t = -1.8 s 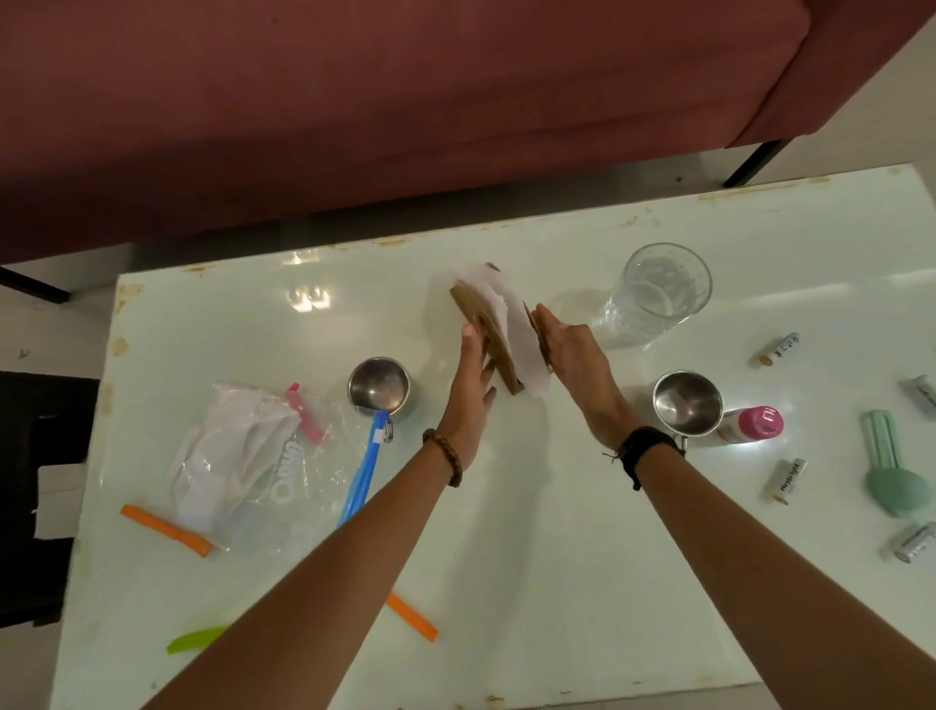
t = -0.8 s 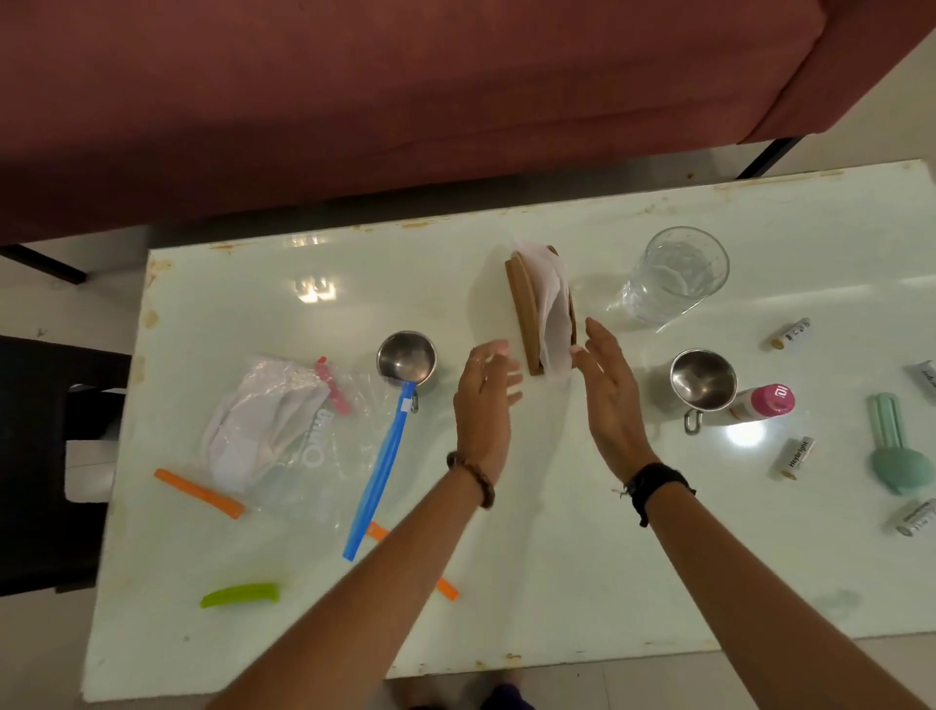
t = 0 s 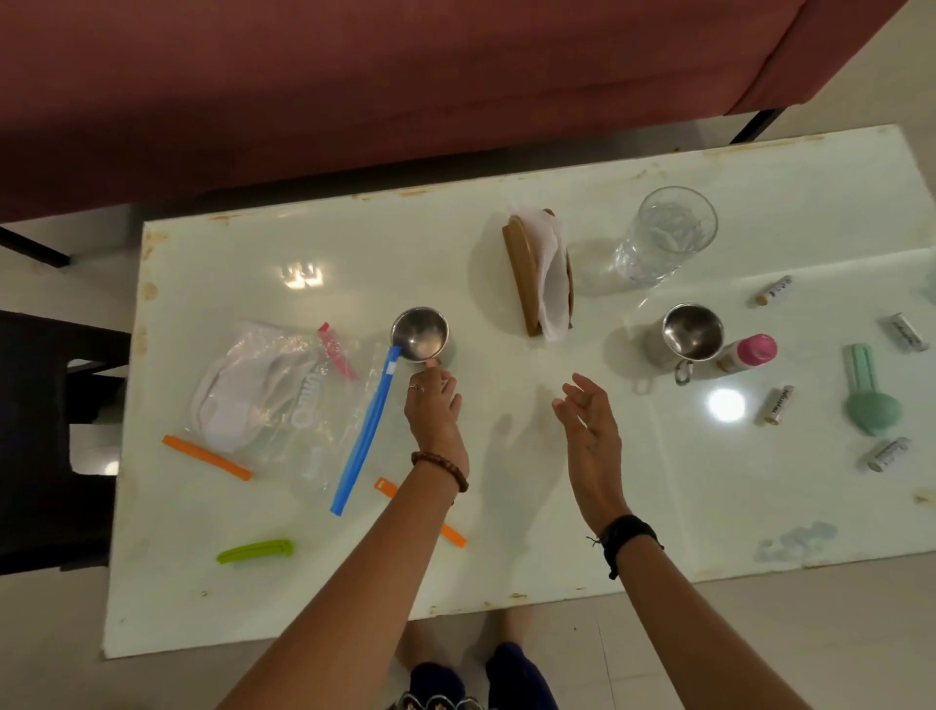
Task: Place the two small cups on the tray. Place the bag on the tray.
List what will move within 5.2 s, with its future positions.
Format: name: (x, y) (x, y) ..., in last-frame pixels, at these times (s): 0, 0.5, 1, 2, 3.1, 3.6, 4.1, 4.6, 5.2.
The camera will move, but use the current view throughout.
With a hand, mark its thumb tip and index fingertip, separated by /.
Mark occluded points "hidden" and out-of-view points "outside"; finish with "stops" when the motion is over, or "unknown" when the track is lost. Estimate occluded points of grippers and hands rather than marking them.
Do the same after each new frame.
small steel cup: (421, 335) (562, 373) (572, 389) outside outside outside stops
small steel cup: (690, 335) (690, 335) (664, 362) outside outside outside outside stops
left hand: (436, 364)/(451, 368) (562, 399)/(574, 411) (563, 414)/(575, 429) outside outside outside outside (308, 461)/(317, 406) (345, 436)/(364, 438)
right hand: (561, 401)/(570, 374) (675, 373)/(686, 383) (672, 375)/(651, 413) outside outside outside outside (384, 426)/(358, 409) (369, 407)/(372, 408)

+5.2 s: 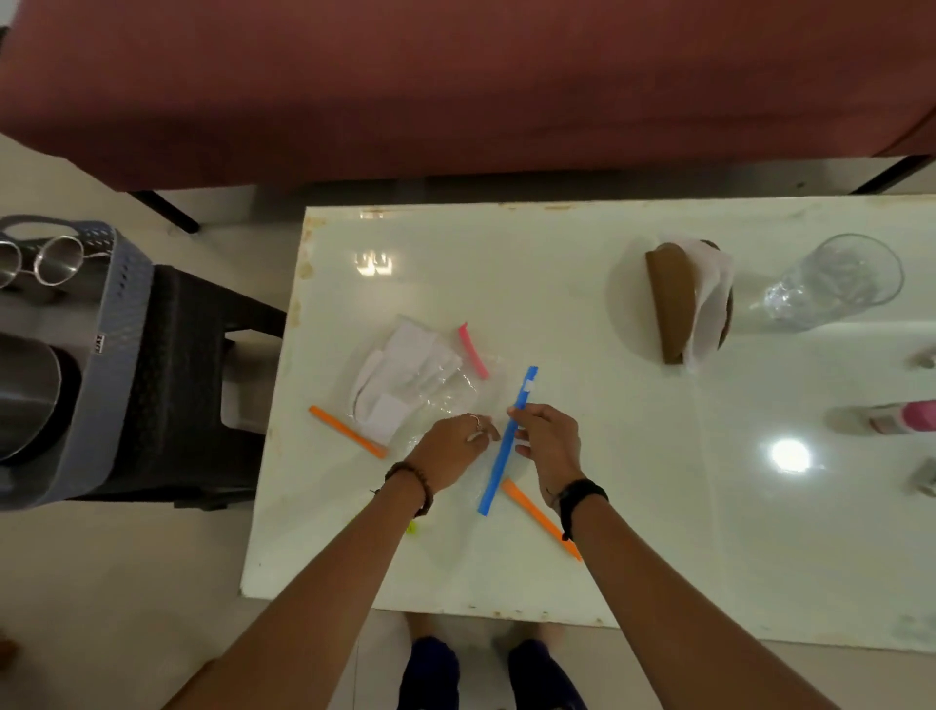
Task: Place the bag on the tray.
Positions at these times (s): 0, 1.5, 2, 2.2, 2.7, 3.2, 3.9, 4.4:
clear zip bag of tissues with blue seal: (439, 403) (408, 361) (451, 349) (434, 353) (211, 256) outside (19, 250) (14, 247)
left hand: (481, 434)/(496, 438) (365, 268)/(375, 262) (327, 261)/(341, 258) (336, 316)/(356, 301) (113, 294)/(108, 292) outside (92, 330)/(32, 315) (101, 346)/(58, 316)
right hand: (509, 410)/(509, 411) (412, 419)/(418, 425) (484, 397)/(477, 394) (486, 375)/(451, 370) (210, 268)/(179, 265) outside (28, 278)/(28, 274) (57, 291)/(54, 273)

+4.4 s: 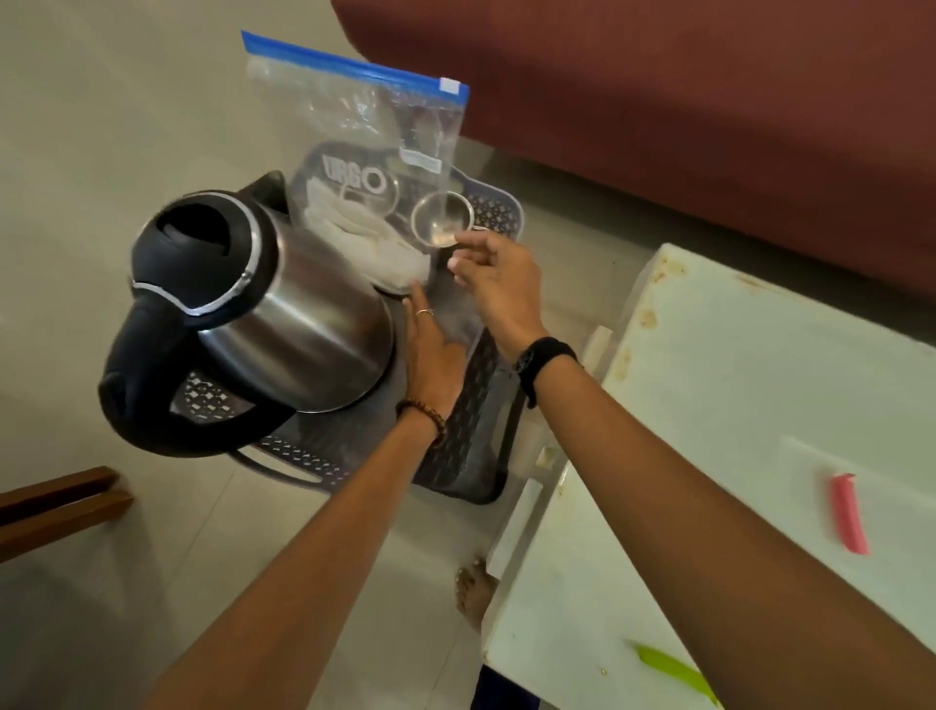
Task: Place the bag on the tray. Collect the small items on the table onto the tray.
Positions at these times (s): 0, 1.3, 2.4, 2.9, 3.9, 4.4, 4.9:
orange bag clip: hidden (662, 547) (407, 382) (414, 370) stops
orange bag clip: hidden (810, 687) (414, 390) (388, 423) stops
lime green bag clip: (676, 669) (676, 669) (676, 669) (676, 669) (603, 490) (386, 399) (384, 406)
pink bag clip: (848, 512) (848, 512) (848, 512) (848, 512) (708, 472) (411, 383) (408, 405)
left hand: (451, 333)/(417, 279) (673, 557)/(682, 545) (390, 386)/(390, 372) (723, 631)/(724, 594) (610, 499)/(603, 476) (379, 406)/(377, 386) (511, 502)/(524, 463)
right hand: (458, 267)/(456, 242) outside (415, 362)/(426, 350) (767, 521)/(770, 515) (708, 517)/(715, 505) (407, 394)/(424, 367) (552, 549)/(548, 502)

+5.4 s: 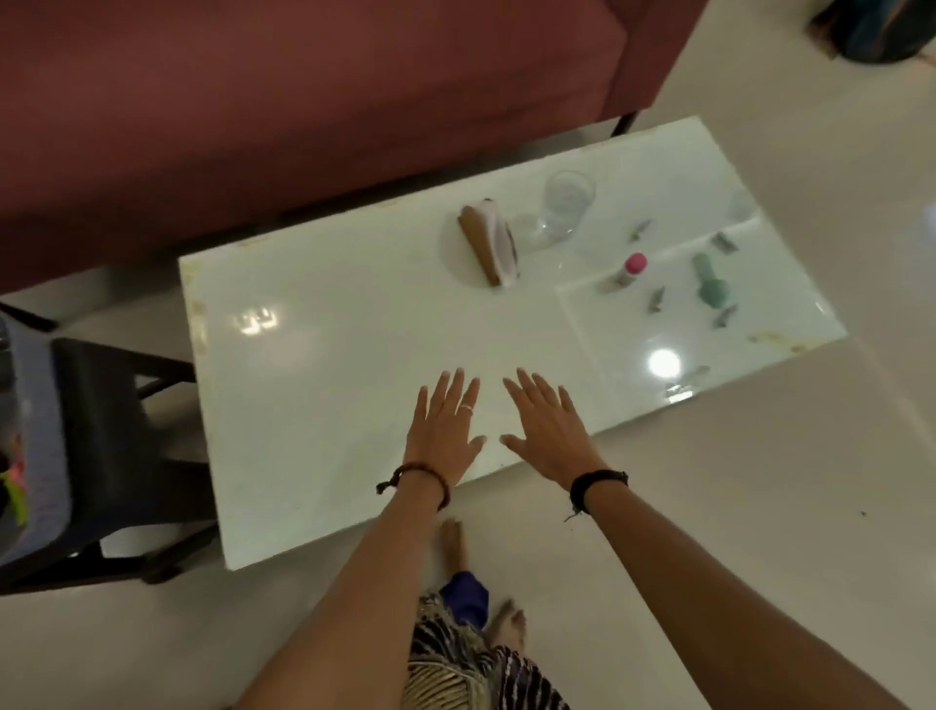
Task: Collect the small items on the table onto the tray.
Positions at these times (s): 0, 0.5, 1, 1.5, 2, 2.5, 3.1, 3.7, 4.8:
small white battery: (657, 299) (657, 299) (662, 291) (648, 286) (257, 358) outside outside hidden hidden
small white battery: (725, 315) (725, 315) (737, 309) (687, 293) (297, 357) outside outside hidden hidden
small white battery: (641, 230) (641, 230) (641, 230) (641, 230) (641, 230) (641, 230) (641, 230) (641, 230) (670, 199)
small white battery: (724, 242) (724, 242) (724, 242) (724, 242) (724, 242) (724, 242) (724, 242) (724, 242) (714, 219)
left hand: (485, 426)/(472, 368) (643, 358)/(649, 308) (661, 306)/(660, 296) (647, 302)/(647, 287) (276, 373)/(265, 354) outside (27, 467)/(25, 452) (570, 309)/(571, 279) (671, 203)/(677, 187)
right hand: (501, 428)/(509, 369) (674, 354)/(691, 314) (720, 321)/(724, 309) (675, 303)/(696, 286) (299, 368)/(302, 334) outside (25, 441)/(31, 436) (586, 307)/(587, 283) (715, 218)/(718, 211)

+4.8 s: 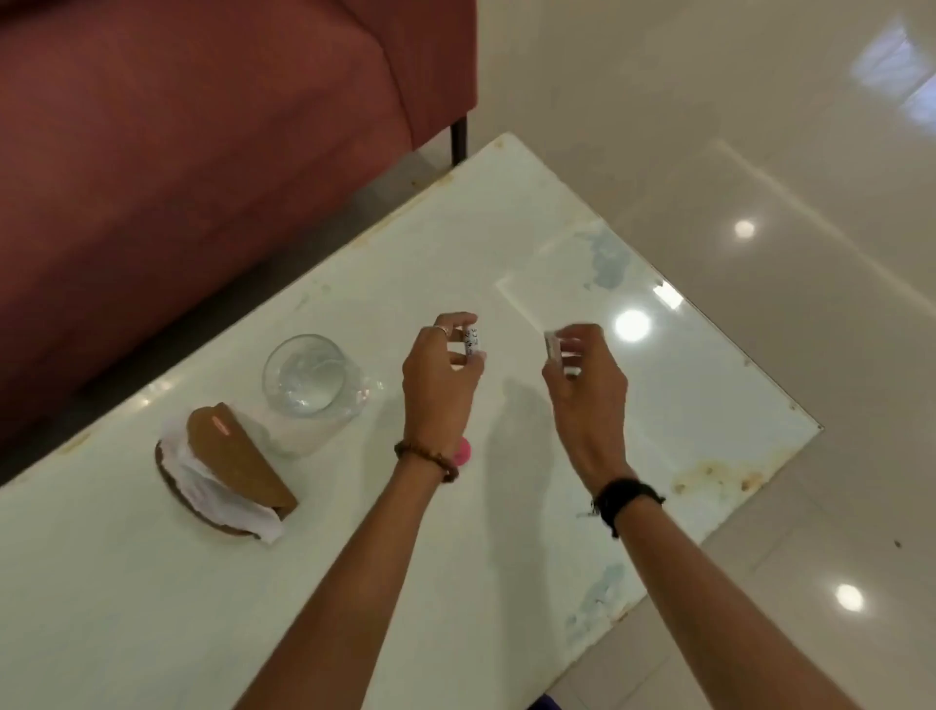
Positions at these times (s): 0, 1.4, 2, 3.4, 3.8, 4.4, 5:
small white battery: (471, 343) outside hidden hidden hidden hidden hidden
small white battery: (554, 350) hidden hidden hidden hidden hidden outside
small bottle with pink cap: (459, 451) hidden hidden (348, 543) outside outside outside
mint green measuring spoons: hidden hidden hidden (432, 498) outside outside outside
left hand: (476, 347)/(477, 316) outside outside (403, 518)/(334, 529) outside outside outside
right hand: (554, 349)/(556, 336) outside outside (414, 523)/(443, 497) outside outside outside

